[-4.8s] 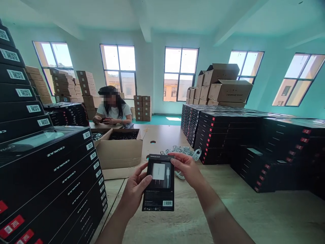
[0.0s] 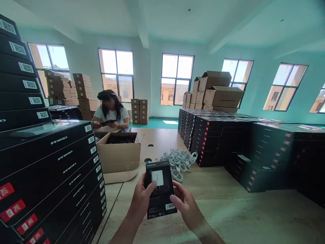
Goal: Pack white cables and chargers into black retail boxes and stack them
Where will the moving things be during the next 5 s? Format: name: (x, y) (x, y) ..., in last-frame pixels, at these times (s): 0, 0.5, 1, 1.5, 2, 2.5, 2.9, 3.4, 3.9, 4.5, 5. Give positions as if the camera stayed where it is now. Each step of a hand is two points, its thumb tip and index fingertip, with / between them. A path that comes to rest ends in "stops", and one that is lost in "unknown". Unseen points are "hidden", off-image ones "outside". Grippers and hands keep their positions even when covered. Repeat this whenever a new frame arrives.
black retail charger box: (160, 188) (151, 182) (159, 191) (157, 188) (147, 187) (134, 192) stops
clear plastic tray with white charger: hidden hidden hidden hidden (177, 178) (173, 222) (172, 229) (172, 228) (176, 234) stops
coiled white cable: hidden hidden hidden hidden hidden hidden (187, 163) (190, 160) (186, 162) (167, 181) (176, 188)
left hand: (157, 179)/(155, 172) (159, 190)/(150, 167) (166, 196)/(176, 181) (162, 190)/(165, 173) (155, 188)/(157, 169) (170, 203)/(173, 185) (169, 216)/(171, 198) (167, 216)/(171, 200) (163, 186)/(164, 195) (165, 185)/(164, 190) (172, 194)/(173, 198)
right hand: (170, 192)/(165, 183) (171, 189)/(168, 177) (175, 200)/(170, 185) (180, 191)/(171, 183) (193, 173)/(193, 174) (177, 189)/(179, 195) (183, 160)/(185, 161) (185, 159)/(187, 158) (188, 168)/(185, 158) (169, 190)/(169, 179) (179, 180)/(176, 186)

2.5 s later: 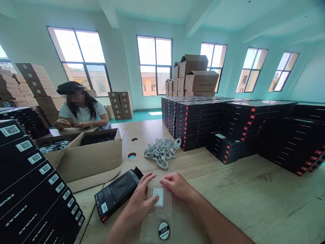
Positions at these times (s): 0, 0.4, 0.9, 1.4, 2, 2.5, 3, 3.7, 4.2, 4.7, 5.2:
clear plastic tray with white charger: (158, 211) (159, 218) (159, 217) (162, 222) stops
coiled white cable: hidden (172, 152) (174, 148) (169, 151) (149, 175) (158, 180) (158, 176) (155, 178) (150, 174) (157, 186) (157, 190)
left hand: (155, 194)/(157, 176) (155, 207)/(157, 189) (152, 208)/(156, 191) (145, 180)/(148, 189) (146, 179)/(147, 183) (153, 186)/(156, 190) (151, 181)/(148, 198) (153, 178)/(153, 188) (153, 178)/(150, 183) (164, 186)/(165, 186) (163, 186)/(161, 196)
right hand: (161, 179)/(164, 184) (168, 149)/(169, 150) (169, 148)/(171, 147) (171, 156)/(168, 148) (150, 183)/(151, 172) (159, 172)/(158, 177) (166, 168)/(170, 159) (159, 171)/(157, 177) (153, 175)/(158, 167) (161, 164)/(155, 179) (157, 169)/(152, 175)

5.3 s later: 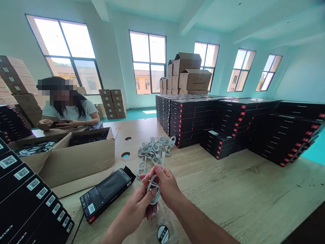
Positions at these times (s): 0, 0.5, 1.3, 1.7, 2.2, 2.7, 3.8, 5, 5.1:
clear plastic tray with white charger: (160, 224) (156, 207) (150, 171) (142, 173) (142, 173) (145, 179) (142, 181) (140, 182) (140, 183)
coiled white cable: (154, 188) (170, 175) (158, 177) (148, 180) (147, 183) (148, 192) (146, 192) (143, 196) (143, 196)
left hand: (156, 186)/(153, 198) (147, 212)/(142, 212) (157, 182)/(150, 170) (142, 177)/(141, 169) (146, 181)/(141, 170) (148, 185)/(146, 175) (146, 182)/(144, 171) (143, 188)/(140, 171) (141, 188)/(139, 170)
right hand: (157, 162)/(153, 175) (172, 154)/(170, 158) (168, 161)/(164, 153) (147, 185)/(143, 174) (157, 173)/(154, 159) (148, 183)/(147, 172) (155, 170)/(156, 166) (150, 181)/(143, 170) (151, 185)/(143, 169)

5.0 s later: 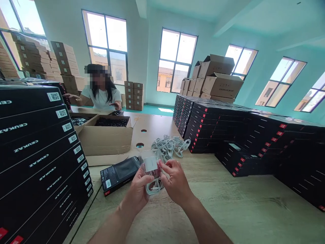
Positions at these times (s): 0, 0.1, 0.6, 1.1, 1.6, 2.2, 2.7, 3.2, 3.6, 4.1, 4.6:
clear plastic tray with white charger: (152, 173) (152, 174) (152, 172) (152, 173) (154, 173) (157, 177) (158, 176) (165, 182) (165, 179) (163, 179) (163, 180)
coiled white cable: (154, 186) (154, 187) (154, 184) (154, 186) (156, 186) (158, 191) (158, 191) (163, 198) (163, 195) stops
left hand: (157, 179)/(156, 163) (156, 179)/(154, 162) (153, 179)/(153, 161) (155, 180)/(155, 161) (154, 180)/(157, 162) (159, 183)/(161, 160) (159, 184)/(162, 162) (153, 166)/(148, 157) (161, 160)/(156, 158) (170, 180)/(163, 161) (168, 179)/(164, 163)
right hand: (162, 174)/(157, 162) (162, 178)/(157, 161) (163, 173)/(156, 162) (162, 171)/(157, 160) (170, 172)/(167, 158) (165, 181)/(162, 162) (161, 190)/(161, 163) (178, 166)/(173, 161) (180, 164)/(173, 157) (174, 167)/(170, 155) (172, 167)/(169, 155)

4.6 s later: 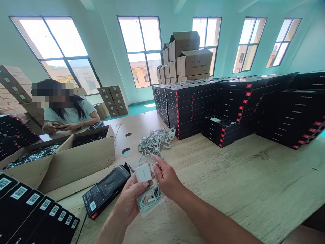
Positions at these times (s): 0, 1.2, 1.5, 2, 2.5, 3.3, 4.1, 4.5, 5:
black retail charger box: (106, 191) (122, 187) (119, 190) (118, 190) (123, 191) (141, 193) (132, 203) stops
clear plastic tray with white charger: (147, 182) (153, 157) (152, 157) (150, 158) (146, 162) (144, 151) (126, 164) (129, 165) (129, 169)
coiled white cable: (150, 198) (145, 166) (145, 167) (143, 168) (139, 174) (144, 165) (133, 177) (136, 177) (136, 181)
left hand: (149, 181)/(147, 164) (141, 182)/(133, 158) (141, 186)/(134, 166) (141, 184)/(132, 159) (141, 190)/(133, 160) (149, 189)/(130, 160) (114, 172)/(105, 151) (115, 175)/(103, 155) (115, 178)/(102, 157)
right hand: (154, 166)/(150, 154) (164, 155)/(167, 141) (164, 155)/(167, 142) (163, 157)/(166, 141) (170, 152)/(159, 144) (161, 160)/(153, 161) (156, 167)/(145, 163) (154, 173)/(147, 158) (161, 179)/(147, 159)

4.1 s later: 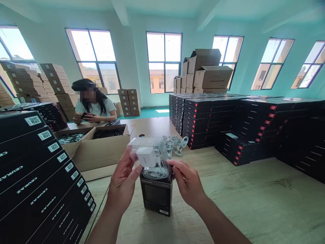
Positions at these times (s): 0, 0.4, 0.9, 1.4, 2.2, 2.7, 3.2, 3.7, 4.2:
black retail charger box: (157, 195) (158, 196) (157, 196) (152, 197) (148, 195) (155, 191) (157, 193) (161, 189) (166, 188)
clear plastic tray with white charger: (150, 160) (151, 161) (151, 165) (143, 161) (148, 174) (155, 191) (157, 193) (161, 190) (167, 182)
coiled white cable: (155, 173) (156, 174) (156, 177) (150, 175) (145, 193) (163, 188) (166, 193) (169, 190) (174, 183)
left hand: (141, 164)/(133, 146) (141, 168)/(131, 148) (140, 170)/(130, 150) (139, 166)/(126, 144) (135, 175)/(125, 146) (149, 175)/(144, 173) (147, 175)/(150, 173) (151, 177)/(153, 176) (157, 180)/(157, 163)
right hand: (175, 169)/(165, 163) (173, 174)/(167, 159) (178, 181)/(167, 160) (173, 181)/(162, 162) (165, 180)/(158, 162) (167, 175)/(166, 167) (167, 176)/(164, 174) (170, 174)/(166, 174) (177, 163)/(175, 164)

